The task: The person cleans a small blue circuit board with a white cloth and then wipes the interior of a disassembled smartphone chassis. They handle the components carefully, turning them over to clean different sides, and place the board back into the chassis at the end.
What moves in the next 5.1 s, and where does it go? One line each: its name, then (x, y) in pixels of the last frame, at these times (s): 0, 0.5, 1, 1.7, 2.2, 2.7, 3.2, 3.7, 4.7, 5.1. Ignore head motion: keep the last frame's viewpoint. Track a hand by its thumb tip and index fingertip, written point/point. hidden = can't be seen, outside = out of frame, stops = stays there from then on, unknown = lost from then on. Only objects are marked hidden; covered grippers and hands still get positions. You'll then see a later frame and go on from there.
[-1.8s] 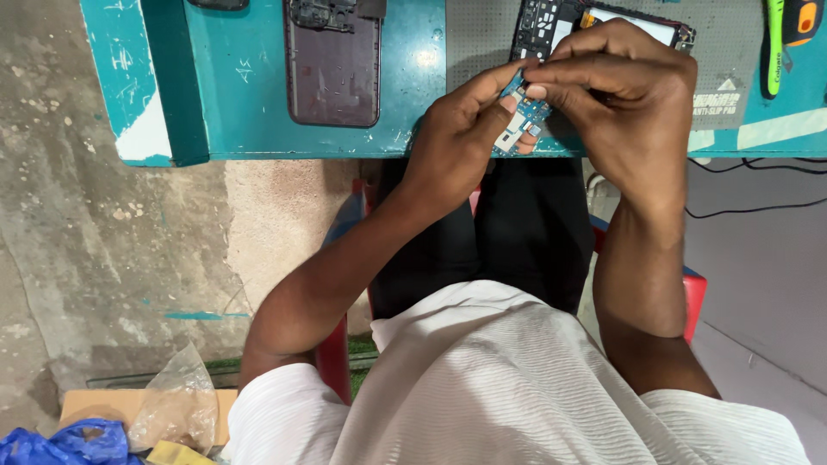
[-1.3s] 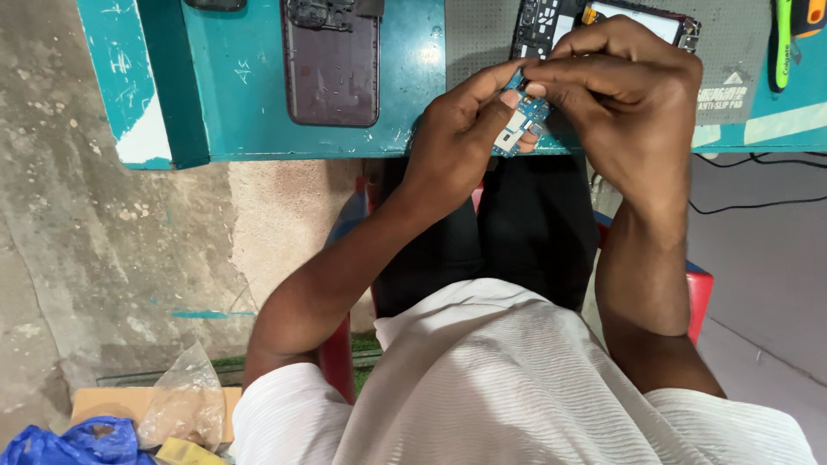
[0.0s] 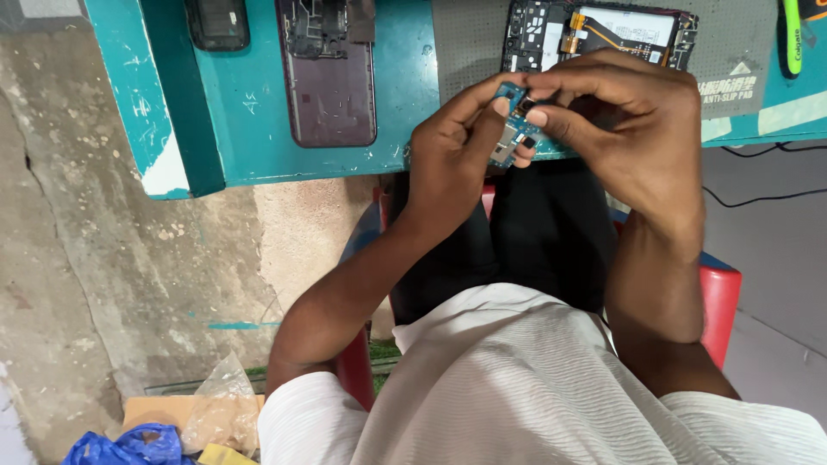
blue circuit board: (514, 125) (515, 115) (538, 109) (553, 142) (558, 118) (621, 120) (543, 27) (522, 39) outside outside
left hand: (504, 108)/(520, 79) (494, 100)/(510, 75) (511, 116)/(521, 92) (519, 135)/(536, 116) (528, 152)/(523, 139) (549, 174)/(550, 157) (494, 102)/(478, 43) (504, 105)/(481, 29) (502, 104)/(480, 45) (503, 102)/(481, 40)
right hand: (530, 113)/(538, 78) (548, 117)/(561, 71) (577, 111)/(594, 80) (550, 190)/(594, 114) (572, 155)/(620, 117) (592, 164)/(635, 112) (534, 77)/outside (524, 97)/(531, 30) (614, 27)/outside outside

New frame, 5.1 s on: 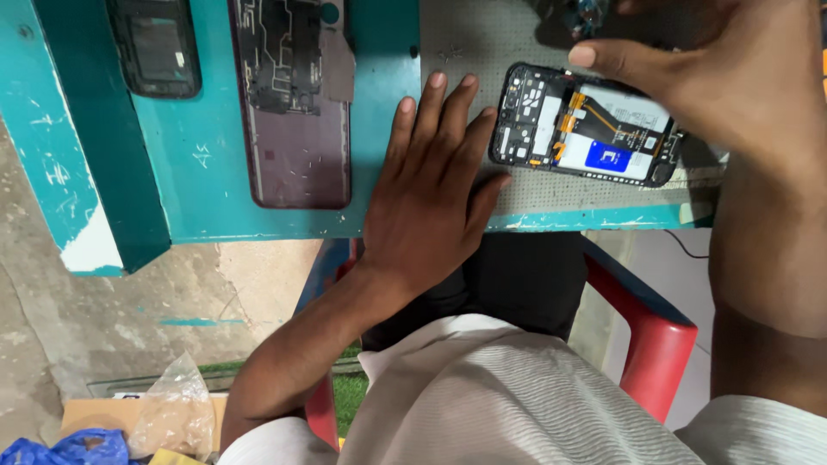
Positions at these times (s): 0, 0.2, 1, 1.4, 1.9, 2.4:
blue circuit board: (588, 15) (580, 1) outside outside (586, 4) (616, 23)
right hand: (601, 52)/(636, 15) (601, 37)/outside outside outside outside outside

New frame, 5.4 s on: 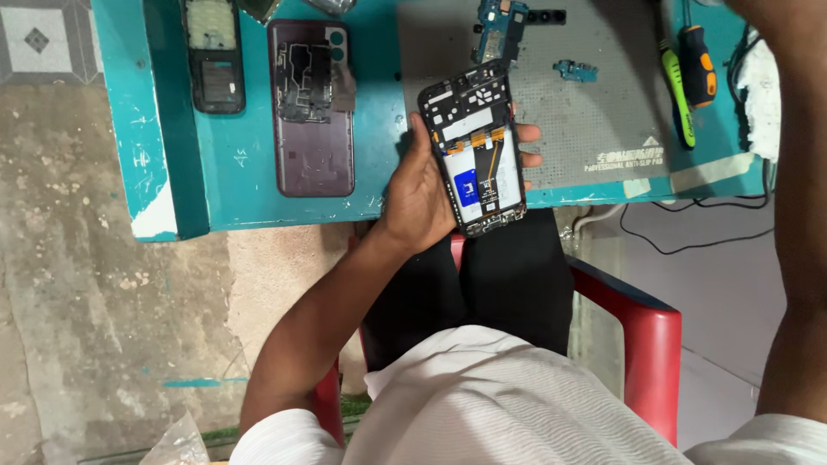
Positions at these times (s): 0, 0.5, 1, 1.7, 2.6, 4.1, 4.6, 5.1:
black smartphone chassis: (473, 152) (472, 153) (472, 163) (495, 318) (529, 308) (527, 328) (511, 328) (548, 318)
white cloth: hidden hidden hidden (545, 267) (580, 238) (565, 205) (567, 225) (556, 231)
metal tweezers: hidden hidden hidden (561, 281) (606, 251) (608, 238) (612, 228) (599, 246)
left hand: (411, 114)/(506, 113) (410, 118)/(508, 108) (411, 124)/(512, 121) (441, 288)/(533, 287) (478, 264)/(562, 261) (461, 320)/(560, 256) (448, 313)/(544, 283) (521, 339)/(566, 288)

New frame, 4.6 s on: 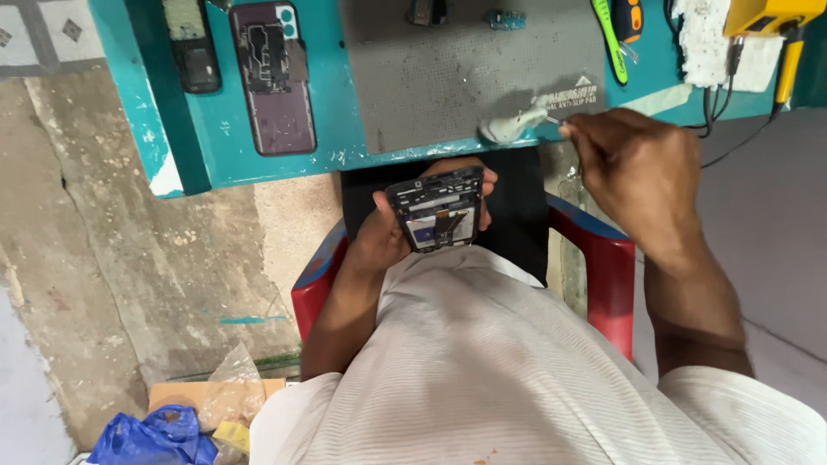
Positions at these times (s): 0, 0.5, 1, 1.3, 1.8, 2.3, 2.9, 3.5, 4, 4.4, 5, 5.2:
black smartphone chassis: (437, 209) (474, 200) (459, 184) (461, 185) (440, 177) (450, 195) (448, 198) (453, 200) (460, 199) (464, 189) (469, 177) (490, 201)
white cloth: (512, 125) (505, 133) (523, 129) (516, 129) (497, 161) (509, 176) (501, 163) (499, 159) (503, 150) (501, 172) (492, 171) (518, 197)
metal tweezers: (556, 121) (548, 144) (542, 147) (535, 147) (527, 160) (526, 157) (532, 163) (517, 171) (525, 179) (533, 186) (547, 199) hidden
left hand: (371, 193)/(480, 176) (430, 208)/(507, 181) (404, 184)/(484, 137) (414, 191)/(486, 141) (387, 177)/(466, 116) (392, 156)/(487, 162) (389, 167)/(480, 184) (395, 166)/(485, 172) (405, 163)/(487, 174) (417, 165)/(488, 170) (441, 216)/(472, 147) (491, 257)/(474, 164)
right hand: (569, 123)/(573, 125) (557, 145)/(557, 139) (547, 161)/(556, 145) (543, 161)/(550, 145) (537, 162)/(535, 159) (532, 162)/(535, 149) (526, 168)/(535, 155) (514, 184)/(518, 169) (512, 168)/(523, 139) (524, 175)/(525, 161) (507, 186)/(510, 177) (526, 196)/(528, 178)

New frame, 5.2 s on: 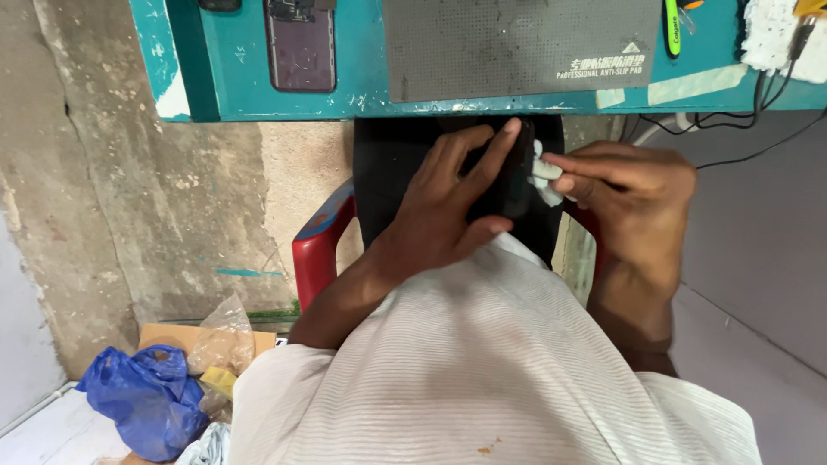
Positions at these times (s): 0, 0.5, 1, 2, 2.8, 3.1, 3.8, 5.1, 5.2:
black smartphone chassis: (519, 171) (490, 192) (492, 204) (465, 197) (473, 185) (485, 169) (477, 189) (464, 193) (462, 196)
white cloth: (545, 173) (573, 168) (562, 157) (531, 127) (532, 132) (541, 142) (536, 122) (498, 109) (498, 111)
metal tweezers: hidden hidden hidden (571, 153) (568, 173) (565, 153) hidden (525, 110) (528, 111)
left hand: (514, 230)/(507, 130) (557, 255)/(528, 146) (569, 272)/(552, 159) (399, 154)/(509, 173) (427, 185)/(505, 150) (454, 214)/(488, 115) (454, 171)/(517, 140) (421, 139)/(509, 155) (419, 139)/(510, 159)
right hand: (554, 173)/(558, 153) (578, 169)/(580, 161) (581, 185)/(566, 188) (552, 163)/(552, 158) (562, 172)/(535, 153) (563, 179)/(547, 175) (566, 154)/(548, 147) (521, 139)/(517, 131) (519, 139)/(517, 128)

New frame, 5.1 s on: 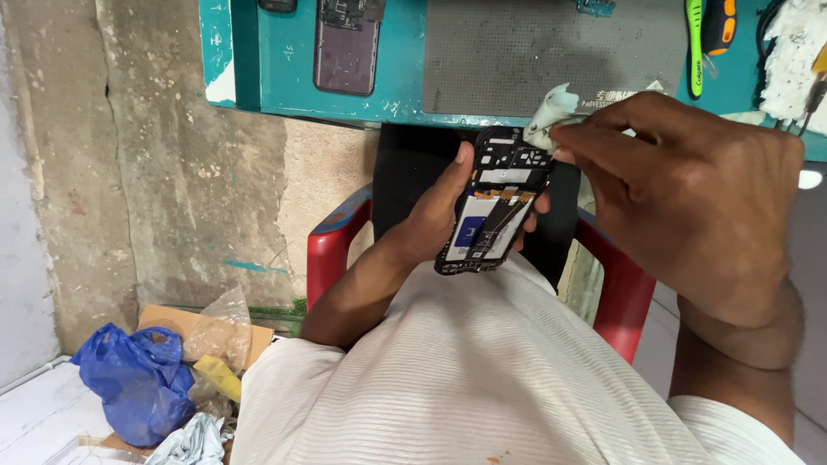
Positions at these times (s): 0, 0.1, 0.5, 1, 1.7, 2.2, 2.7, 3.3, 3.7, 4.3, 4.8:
black smartphone chassis: (495, 201) (493, 203) (502, 208) (510, 222) (518, 203) (505, 197) (507, 210) (528, 204) (535, 213) (532, 239) (530, 254)
white cloth: (549, 118) (550, 119) (590, 135) (648, 150) (594, 171) (574, 166) (595, 150) (601, 181) (632, 193) (614, 229) (656, 278)
metal tweezers: (575, 120) (577, 122) (599, 154) (621, 187) (626, 207) (610, 175) (659, 207) (630, 228) (716, 235) hidden hidden
left hand: (462, 146)/(540, 171) (461, 145)/(542, 175) (458, 149)/(546, 188) (460, 169)/(554, 192) (483, 198)/(551, 172) (464, 194)/(534, 160) (459, 194)/(540, 197) (482, 239)/(546, 151) (472, 242)/(555, 169) (467, 249)/(573, 197) (447, 266)/(575, 215)
right hand: (567, 147)/(565, 138) (565, 147)/(566, 135) (617, 170)/(617, 143) (649, 194)/(664, 174) (585, 211)/(588, 197) (595, 199)/(597, 188) (597, 199)/(602, 185) (599, 226)/(589, 209) (648, 236)/(652, 216) (614, 307)/(606, 266) (663, 355)/(658, 320)

